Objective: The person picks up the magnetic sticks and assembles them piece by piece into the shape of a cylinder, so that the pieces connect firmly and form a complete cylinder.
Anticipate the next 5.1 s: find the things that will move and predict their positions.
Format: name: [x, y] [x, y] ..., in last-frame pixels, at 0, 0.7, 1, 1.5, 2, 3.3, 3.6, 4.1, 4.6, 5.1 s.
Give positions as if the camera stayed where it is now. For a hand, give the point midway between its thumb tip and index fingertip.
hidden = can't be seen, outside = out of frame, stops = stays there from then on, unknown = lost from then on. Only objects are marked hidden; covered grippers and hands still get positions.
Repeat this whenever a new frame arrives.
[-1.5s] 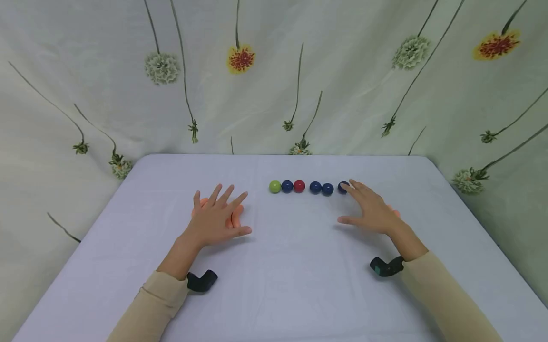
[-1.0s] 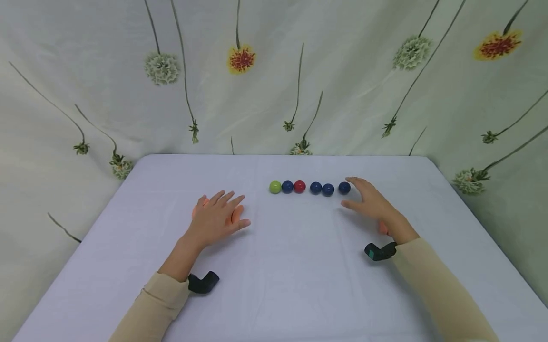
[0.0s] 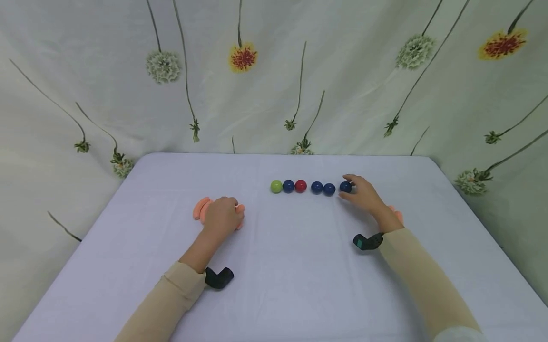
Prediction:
dark blue magnetic ball: [346, 187] [346, 188] [346, 187] [346, 188] [345, 189] [324, 200] [317, 201] [309, 205] [306, 207] [306, 209]
curved peach magnetic stick: [240, 215] [243, 212] [244, 210] [245, 209] [250, 204] [271, 204] [277, 204] [285, 205] [289, 207] [290, 208]
left hand: [227, 209] [229, 216] [231, 215] [234, 214] [241, 204] [263, 204] [268, 204] [277, 206] [281, 207] [282, 210]
right hand: [331, 184] [334, 185] [334, 186] [333, 186] [332, 187] [311, 199] [304, 201] [296, 204] [292, 207] [293, 210]

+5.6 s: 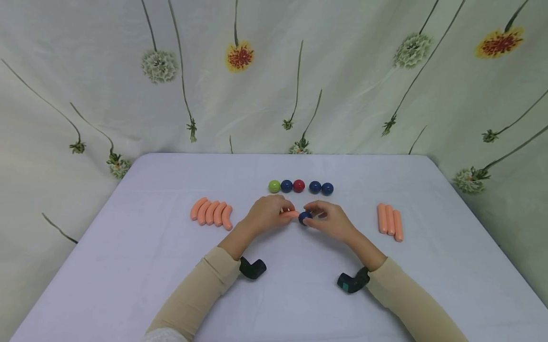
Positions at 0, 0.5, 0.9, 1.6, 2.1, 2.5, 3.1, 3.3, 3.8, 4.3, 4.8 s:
curved peach magnetic stick: [226, 217] [226, 217] [226, 217] [226, 217] [226, 217] [227, 218] [228, 220] [229, 219] [234, 218] [237, 216] [256, 230]
left hand: [283, 214] [286, 217] [290, 214] [286, 207] [264, 215] [239, 212] [218, 208] [219, 208] [227, 213] [231, 210] [249, 221]

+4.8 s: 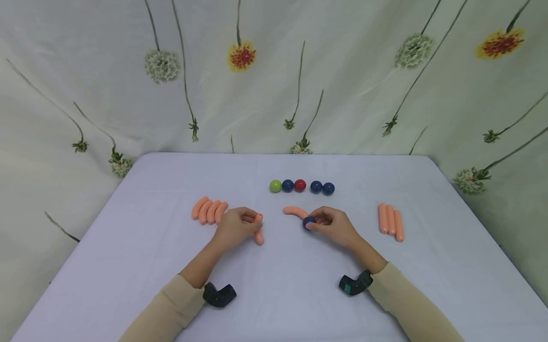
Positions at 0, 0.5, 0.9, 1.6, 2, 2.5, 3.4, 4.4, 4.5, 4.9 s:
dark blue magnetic ball: [309, 222] [309, 222] [310, 222] [309, 223] [309, 222] [309, 222] [308, 220] [304, 218] [303, 219] [290, 220]
curved peach magnetic stick: [296, 210] [296, 211] [297, 211] [296, 211] [295, 212] [295, 212] [294, 216] [286, 231] [285, 236] [281, 241]
curved peach magnetic stick: [258, 229] [278, 231] [288, 232] [298, 236] [299, 236] [301, 238] [306, 241] [316, 236] [316, 236] [310, 228]
left hand: [250, 220] [268, 222] [275, 225] [283, 232] [285, 235] [287, 237] [294, 231] [298, 217] [296, 218] [285, 219]
right hand: [297, 220] [297, 220] [297, 220] [298, 220] [298, 220] [297, 220] [300, 219] [302, 214] stops

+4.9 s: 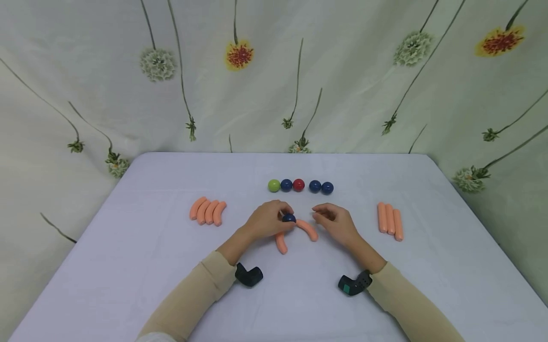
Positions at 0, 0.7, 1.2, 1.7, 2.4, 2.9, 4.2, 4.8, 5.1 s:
dark blue magnetic ball: [289, 219] [278, 224] [274, 229] stops
dark blue magnetic ball: [327, 188] [327, 188] [327, 188] [328, 188] [328, 188] [330, 188] [311, 205] [309, 218] [308, 223]
curved peach magnetic stick: [308, 228] [298, 223] [292, 222] stops
left hand: [283, 219] [272, 225] [267, 230] stops
right hand: [304, 212] [312, 196] [314, 183] [315, 185] [316, 186] [317, 186] [298, 205] [296, 217] [294, 222]

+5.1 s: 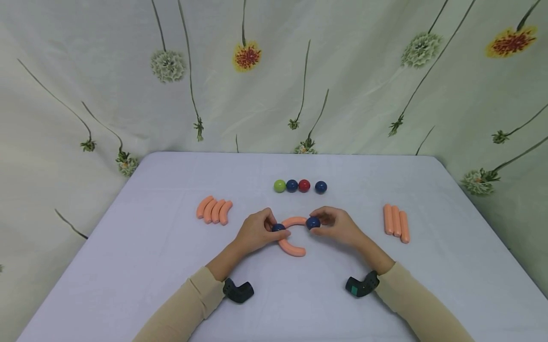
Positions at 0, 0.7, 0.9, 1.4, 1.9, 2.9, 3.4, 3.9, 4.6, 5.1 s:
dark blue magnetic ball: [278, 228] [278, 228] [278, 228] [278, 229] [286, 242] [287, 243] [281, 243] stops
dark blue magnetic ball: [313, 223] [313, 223] [312, 223] [311, 221] [310, 219] [309, 218] [299, 216] [293, 214] stops
dark blue magnetic ball: [321, 187] [321, 187] [321, 187] [321, 187] [321, 187] [321, 187] [330, 196] [335, 206] [339, 206] [330, 208]
curved peach magnetic stick: [290, 250] [290, 249] [291, 249] [292, 249] [305, 253] [307, 252] [301, 249] stops
curved peach magnetic stick: [295, 220] [294, 221] [293, 221] [293, 220] [292, 225] [295, 222] [286, 221] [282, 220] stops
left hand: [272, 229] [271, 229] [271, 230] [271, 229] [270, 231] [290, 221] [280, 219] [275, 219] stops
right hand: [299, 222] [299, 223] [298, 222] [298, 221] [300, 218] [301, 217] [320, 198] [322, 200] [322, 205] [314, 207]

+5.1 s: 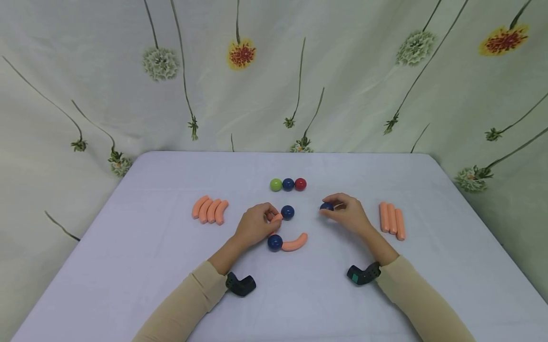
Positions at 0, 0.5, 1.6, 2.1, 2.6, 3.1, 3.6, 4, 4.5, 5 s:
dark blue magnetic ball: [275, 242] [275, 242] [275, 242] [275, 242] [275, 242] [275, 242] [275, 242] [275, 242] [276, 242] [289, 246]
dark blue magnetic ball: [288, 212] [288, 213] [288, 213] [287, 212] [288, 212] [285, 212] [283, 211] [284, 211] [284, 211] [274, 216]
dark blue magnetic ball: [326, 207] [315, 217] [308, 225] [308, 226] [308, 227] [308, 226] [308, 225] [308, 226] [309, 225] [308, 219]
curved peach magnetic stick: [277, 219] [276, 219] [276, 219] [275, 220] [276, 219] [274, 220] [273, 219] [273, 219] [271, 226] [273, 237]
left hand: [268, 219] [268, 219] [269, 219] [268, 219] [268, 220] [267, 220] [265, 219] [265, 218] [277, 209] [268, 215]
right hand: [310, 206] [299, 215] [292, 224] [291, 224] [292, 225] [292, 225] [292, 224] [283, 222] [261, 243] [274, 248]

